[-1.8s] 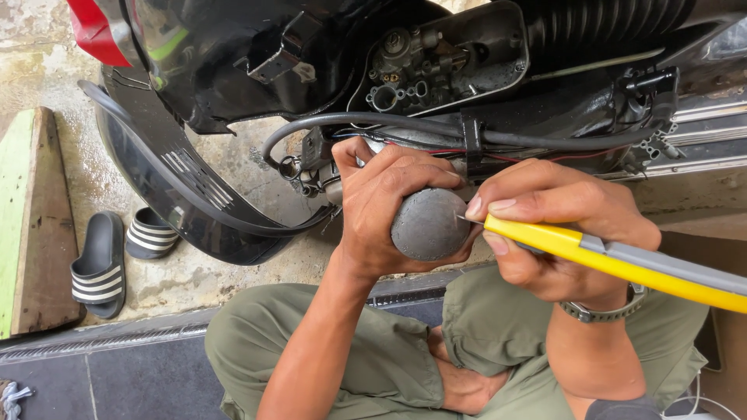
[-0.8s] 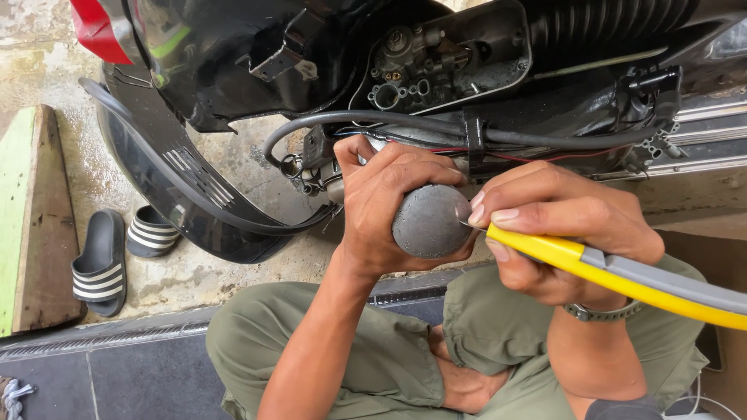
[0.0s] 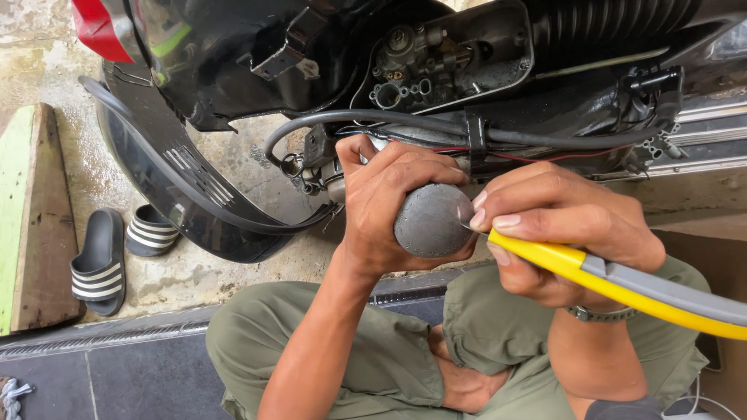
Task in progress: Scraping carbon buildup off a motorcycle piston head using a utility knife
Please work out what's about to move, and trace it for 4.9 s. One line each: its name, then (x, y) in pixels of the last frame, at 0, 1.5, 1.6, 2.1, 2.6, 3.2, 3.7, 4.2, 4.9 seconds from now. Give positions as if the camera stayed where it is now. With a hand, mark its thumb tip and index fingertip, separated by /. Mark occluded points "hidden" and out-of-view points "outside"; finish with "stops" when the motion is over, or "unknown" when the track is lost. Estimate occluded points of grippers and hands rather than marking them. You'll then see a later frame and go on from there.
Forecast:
gray metal piston: (434, 220) (433, 221) (432, 221) (432, 221) (434, 220) (431, 219) (434, 240) (435, 231) (454, 236)
yellow and gray utility knife: (617, 278) (620, 277) (619, 277) (621, 272) (619, 270) (631, 243) (673, 297) (688, 346) (674, 342)
left hand: (484, 225)/(459, 179) (484, 227)/(460, 179) (483, 226)/(458, 177) (482, 228)/(458, 181) (481, 226)/(457, 181) (485, 215)/(461, 176) (493, 278)/(440, 201) (470, 291)/(395, 194) (487, 263)/(469, 190)
right hand: (488, 256)/(520, 230) (490, 252)/(514, 232) (486, 252)/(512, 231) (490, 250)/(513, 227) (489, 244)/(514, 223) (505, 224)/(536, 194) (531, 250)/(567, 223) (536, 289)/(577, 272) (536, 286)/(571, 269)

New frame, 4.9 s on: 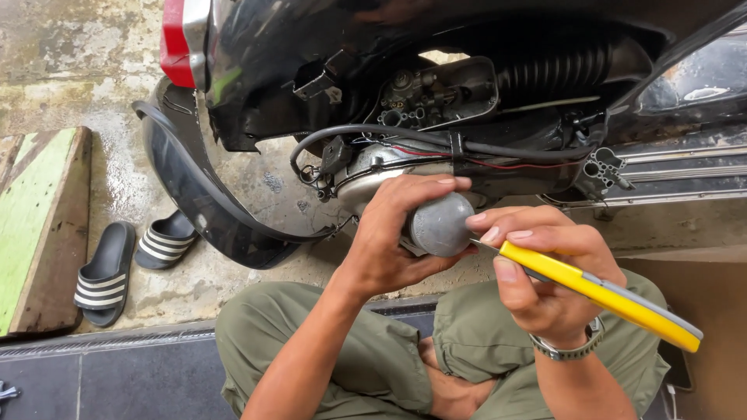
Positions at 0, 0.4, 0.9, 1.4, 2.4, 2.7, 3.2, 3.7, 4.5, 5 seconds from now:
gray metal piston: (441, 224) (440, 209) (431, 223) (429, 222) (443, 211) stops
yellow and gray utility knife: (593, 288) (570, 276) (549, 283) (540, 280) (547, 262) stops
left hand: (467, 250)/(452, 185) (453, 248)/(437, 162) (456, 239)/(431, 174) (451, 252)/(446, 184) (473, 227)/(463, 180) stops
right hand: (501, 260)/(523, 239) (481, 255)/(502, 231) (459, 261)/(479, 237) (448, 245)/(461, 228) (457, 224)/(473, 206) stops

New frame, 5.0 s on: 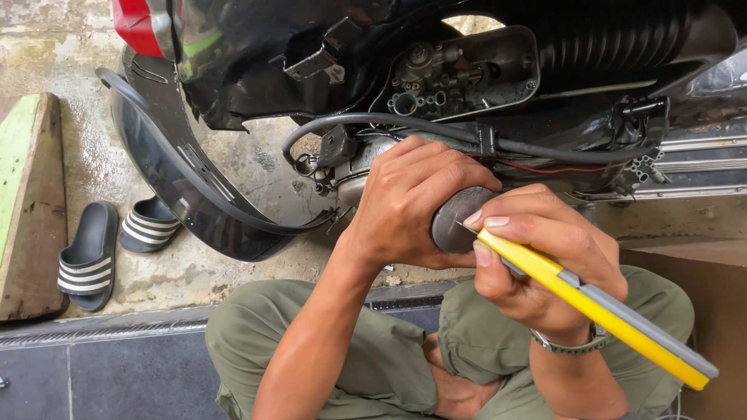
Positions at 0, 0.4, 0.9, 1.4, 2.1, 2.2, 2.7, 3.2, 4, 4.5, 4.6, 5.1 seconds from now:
gray metal piston: (466, 220) (465, 221) (464, 221) (464, 221) (466, 222) (466, 222) (466, 222) (465, 220) (464, 220) (475, 210) stops
yellow and gray utility knife: (589, 301) (591, 306) (590, 307) (589, 306) (590, 301) (590, 301) (589, 302) (584, 306) (610, 295) (619, 304) (612, 307) (614, 314)
left hand: (498, 238)/(489, 190) (502, 244)/(488, 189) (500, 241)/(487, 189) (496, 237)/(488, 190) (501, 244)/(489, 190) (501, 242)/(488, 190) (501, 239)/(488, 189) (500, 244)/(488, 190) (503, 232)/(487, 180) (499, 194)/(487, 161) stops
right hand: (479, 240)/(500, 224) (476, 243)/(494, 231) (475, 243)/(493, 231) (473, 242)/(494, 231) (478, 239)/(496, 227) (477, 241)/(496, 228) (479, 238)/(497, 229) (476, 240)/(498, 232) (496, 243)/(521, 232) (499, 241)/(527, 223) (493, 241)/(523, 227) (500, 241)/(530, 228)

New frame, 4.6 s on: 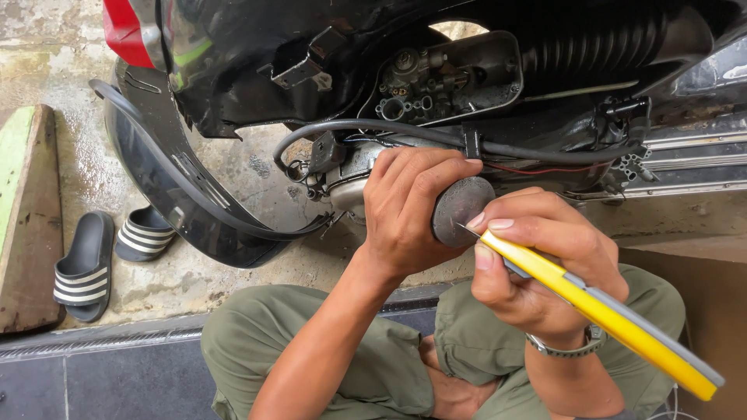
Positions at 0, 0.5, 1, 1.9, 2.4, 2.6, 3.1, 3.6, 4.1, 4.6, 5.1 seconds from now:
left hand: (488, 193)/(471, 162) (487, 192)/(468, 161) (495, 190)/(467, 161) (499, 190)/(469, 162) (492, 192)/(468, 163) (496, 192)/(469, 164) (496, 191)/(470, 163) (497, 191)/(471, 163) (499, 187)/(471, 161) (503, 189)/(470, 165) (493, 193)/(470, 163)

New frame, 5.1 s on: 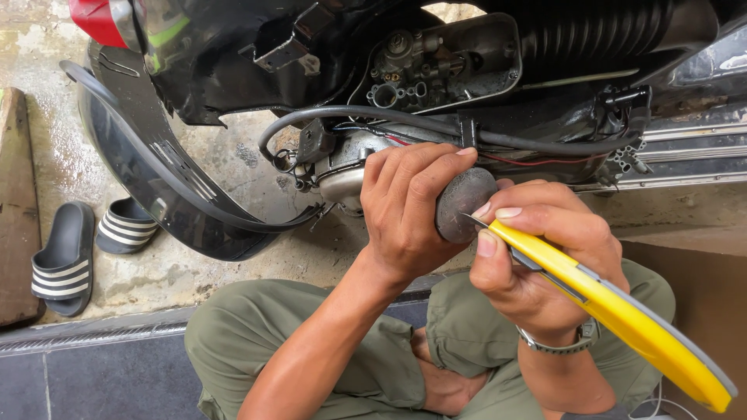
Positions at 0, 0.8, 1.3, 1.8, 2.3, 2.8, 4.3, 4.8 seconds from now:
yellow and gray utility knife: (610, 302) (604, 304) (603, 305) (602, 306) (632, 291) (610, 298) (598, 309) (600, 309)
left hand: (490, 184)/(467, 153) (493, 181)/(467, 153) (500, 178)/(467, 152) (496, 178)/(466, 150) (508, 204)/(457, 150) (485, 173)/(457, 147) (497, 174)/(455, 149) (496, 175)/(456, 148)
right hand: (485, 229)/(520, 216) (480, 232)/(514, 219) (479, 232)/(513, 219) (479, 230)/(513, 218) (504, 229)/(545, 210) (486, 232)/(518, 218) stops

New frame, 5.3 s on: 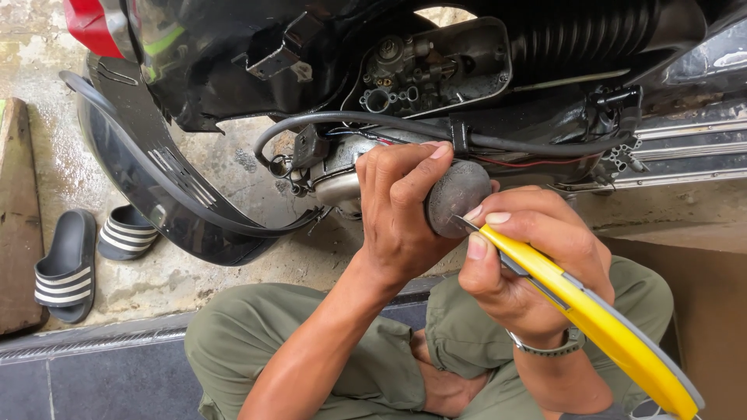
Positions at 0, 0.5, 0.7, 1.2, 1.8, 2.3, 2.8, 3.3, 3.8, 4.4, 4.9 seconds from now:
gray metal piston: (459, 199) (459, 199) (457, 200) (458, 199) (458, 197) (459, 197) (457, 196) (453, 197) (453, 214) stops
yellow and gray utility knife: (589, 310) (591, 309) (590, 311) (589, 311) (593, 312) (593, 312) (596, 306) (611, 286) (603, 284) stops
left hand: (490, 179)/(446, 154) (490, 177)/(448, 153) (489, 178)/(445, 154) (484, 179)/(444, 153) (480, 177)/(446, 153) (482, 177)/(446, 152) (485, 176)/(445, 152) (477, 227)/(471, 151) (468, 241)/(478, 178) (474, 236)/(478, 184) (476, 237)/(477, 185)
right hand: (477, 230)/(506, 223) (477, 230)/(505, 222) (476, 232)/(504, 224) (472, 234)/(502, 223) (480, 229)/(511, 220) (481, 229)/(512, 217) (478, 228)/(508, 217) (489, 230)/(520, 216) (482, 230)/(508, 218) stops

